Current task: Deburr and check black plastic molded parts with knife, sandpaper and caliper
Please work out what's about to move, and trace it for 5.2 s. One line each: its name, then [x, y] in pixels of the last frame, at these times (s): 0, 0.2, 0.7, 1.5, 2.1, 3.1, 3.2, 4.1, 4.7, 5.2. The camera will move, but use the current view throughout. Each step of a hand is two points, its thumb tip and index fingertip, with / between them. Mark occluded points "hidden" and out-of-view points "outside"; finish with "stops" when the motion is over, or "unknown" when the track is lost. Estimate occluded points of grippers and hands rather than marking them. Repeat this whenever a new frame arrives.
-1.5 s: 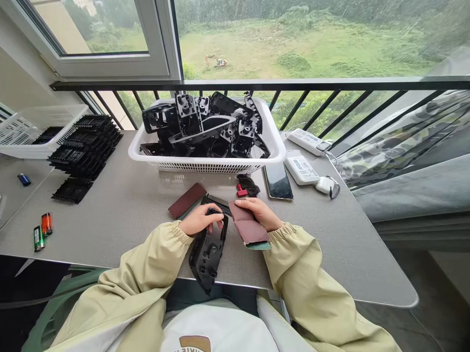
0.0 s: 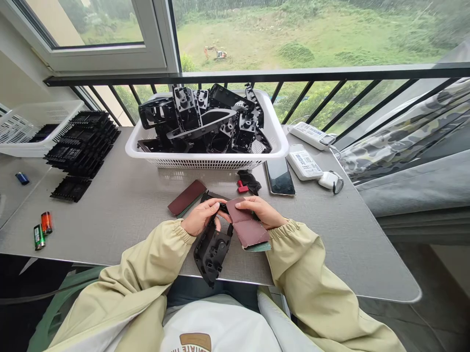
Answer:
black plastic molded part: [212, 244] [210, 246] [208, 246] [223, 249] [224, 254] [229, 202] [228, 201] [224, 188] stops
folded maroon sandpaper: [248, 224] [249, 226] [248, 226] [244, 227] [248, 231] [271, 219] [274, 218] [223, 222] [222, 228] [226, 228]
left hand: [223, 204]/[227, 203] [224, 205]/[231, 205] [225, 207]/[230, 209] [224, 204]/[220, 208] [228, 209]/[221, 212] [192, 182]/[192, 179] [190, 182]/[190, 177] [217, 201]/[217, 197] [209, 199]/[217, 202] [210, 200]/[215, 202]

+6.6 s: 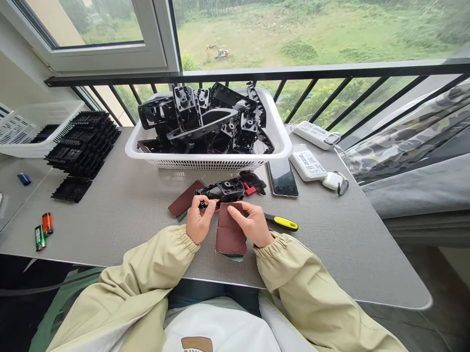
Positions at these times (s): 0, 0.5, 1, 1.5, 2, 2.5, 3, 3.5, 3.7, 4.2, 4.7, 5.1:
black plastic molded part: [223, 191] [223, 192] [223, 192] [220, 192] [222, 192] [220, 191] [222, 194] [218, 195] [217, 195] [205, 191] [207, 196] [206, 193]
folded maroon sandpaper: [231, 230] [225, 232] [226, 230] [232, 227] [230, 229] [236, 230] [252, 222] [240, 228] [241, 228] [232, 229] stops
left hand: [213, 201]/[210, 204] [211, 200]/[207, 205] [210, 201]/[209, 206] [213, 198]/[199, 202] [213, 201]/[203, 205] [203, 195]/[196, 194] [210, 198]/[192, 185] [222, 211]/[221, 206] [222, 210]/[220, 210] [214, 202]/[217, 204] [218, 208]/[225, 205] [215, 204]/[217, 204]
right hand: [229, 206]/[227, 213] [224, 210]/[222, 218] [228, 208]/[223, 211] [230, 204]/[228, 209] [228, 207]/[226, 213] [232, 205]/[232, 213] [255, 195]/[252, 201] [243, 204]/[240, 209] [243, 204]/[240, 209] [230, 209]/[229, 214] [227, 209]/[232, 220] [231, 206]/[235, 216]

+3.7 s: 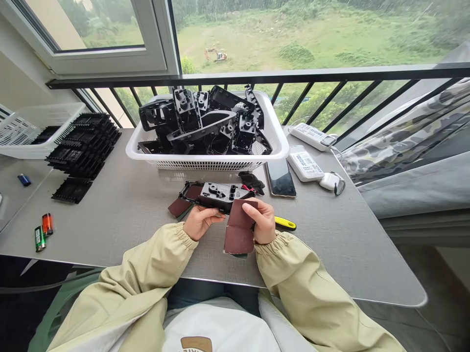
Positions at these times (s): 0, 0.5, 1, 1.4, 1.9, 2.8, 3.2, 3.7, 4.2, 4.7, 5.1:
black plastic molded part: [217, 196] [204, 192] [206, 197] [205, 193] [207, 194] [207, 194] [208, 199] [208, 193] [205, 189] [200, 191] [201, 191]
folded maroon sandpaper: [240, 228] [231, 229] [231, 233] [233, 231] [232, 230] [237, 227] [242, 220] [236, 226] [229, 228] [227, 231] [230, 234]
left hand: [221, 210]/[220, 210] [214, 203]/[216, 204] [218, 208]/[225, 206] [214, 205]/[216, 204] [218, 203]/[218, 204] [216, 201]/[215, 198] [214, 203]/[213, 203] [220, 202]/[218, 201] [214, 199]/[211, 198] [214, 204]/[218, 202] [217, 205]/[220, 203]
right hand: [242, 204]/[239, 209] [229, 209]/[228, 214] [226, 209]/[231, 220] [230, 206]/[234, 216] [229, 206]/[233, 216] [233, 203]/[236, 211] [246, 195]/[246, 202] [239, 202]/[238, 207] [230, 205]/[230, 212] [225, 209]/[227, 219] [227, 208]/[231, 218]

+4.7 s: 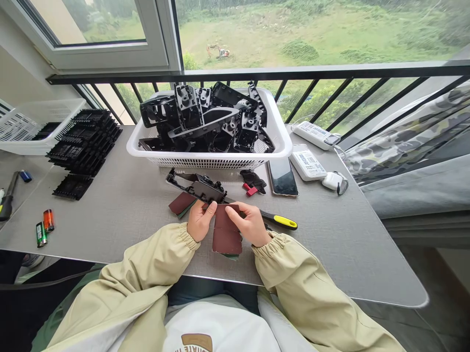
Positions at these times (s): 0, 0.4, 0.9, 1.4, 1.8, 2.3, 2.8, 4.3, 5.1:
black plastic molded part: [201, 189] [202, 189] [206, 189] [208, 186] [207, 186] [209, 186] [221, 195] [212, 188] [219, 196]
folded maroon sandpaper: [228, 230] [231, 232] [232, 229] [231, 229] [232, 229] [238, 225] [253, 222] [235, 232] [251, 231]
left hand: [215, 202]/[219, 200] [218, 204]/[221, 201] [215, 198]/[211, 195] [221, 202]/[213, 192] [220, 201]/[212, 191] [215, 198]/[209, 190] [214, 196]/[207, 190] [221, 204]/[208, 204] [226, 213]/[209, 204]
right hand: [227, 208]/[228, 217] [228, 207]/[232, 216] [229, 205]/[227, 211] [230, 205]/[229, 212] [231, 204]/[231, 212] [239, 200]/[238, 206] [248, 193]/[250, 200] [229, 209]/[236, 221] [240, 200]/[240, 209]

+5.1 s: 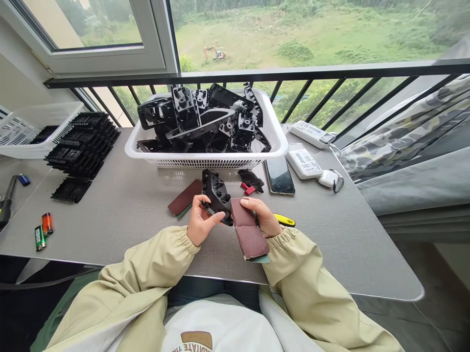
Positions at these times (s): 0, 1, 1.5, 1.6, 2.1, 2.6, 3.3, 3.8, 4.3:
black plastic molded part: [217, 196] [210, 190] [212, 192] [211, 192] [210, 193] [208, 190] [220, 194] [222, 194] [227, 200]
folded maroon sandpaper: [249, 230] [233, 230] [237, 242] [236, 245] [236, 245] [238, 233] [244, 240] [239, 240] [249, 230]
left hand: [224, 212]/[208, 204] [219, 206]/[200, 196] [216, 204]/[206, 197] [217, 205]/[207, 197] [217, 205]/[212, 203] [219, 208]/[203, 198] [218, 209]/[207, 199] [217, 208]/[208, 199] [213, 207]/[210, 199]
right hand: [238, 200]/[238, 208] [235, 203]/[239, 214] [231, 212]/[237, 223] [226, 217]/[233, 226] [228, 217]/[233, 226] [232, 206]/[231, 213] [230, 209]/[229, 216] [226, 211]/[226, 219] [246, 199]/[242, 205]

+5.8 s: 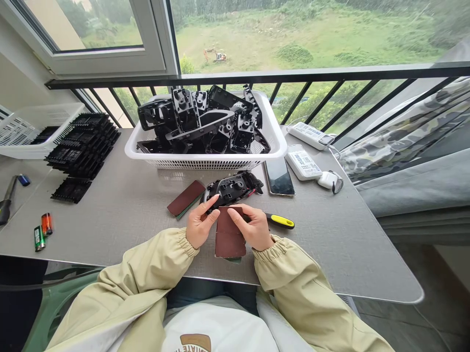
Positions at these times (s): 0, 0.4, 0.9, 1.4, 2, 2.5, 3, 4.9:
black plastic molded part: [227, 191] [227, 191] [220, 191] [219, 193] [218, 193] [219, 196] [220, 197] [204, 198]
folded maroon sandpaper: [231, 233] [231, 232] [242, 221] [242, 225] [239, 228] [230, 234] [231, 237] [238, 236]
left hand: [219, 210]/[218, 196] [219, 209]/[217, 195] [208, 198]/[202, 189] [200, 195]/[197, 190] [208, 204]/[208, 194] [212, 203]/[216, 197] [212, 206]/[214, 200] [215, 204]/[220, 203]
right hand: [229, 210]/[224, 213] [230, 208]/[225, 212] [247, 197]/[243, 200] [245, 198]/[240, 203] [242, 202]/[238, 206] [226, 209]/[225, 217] [225, 211]/[223, 220] [232, 208]/[232, 216]

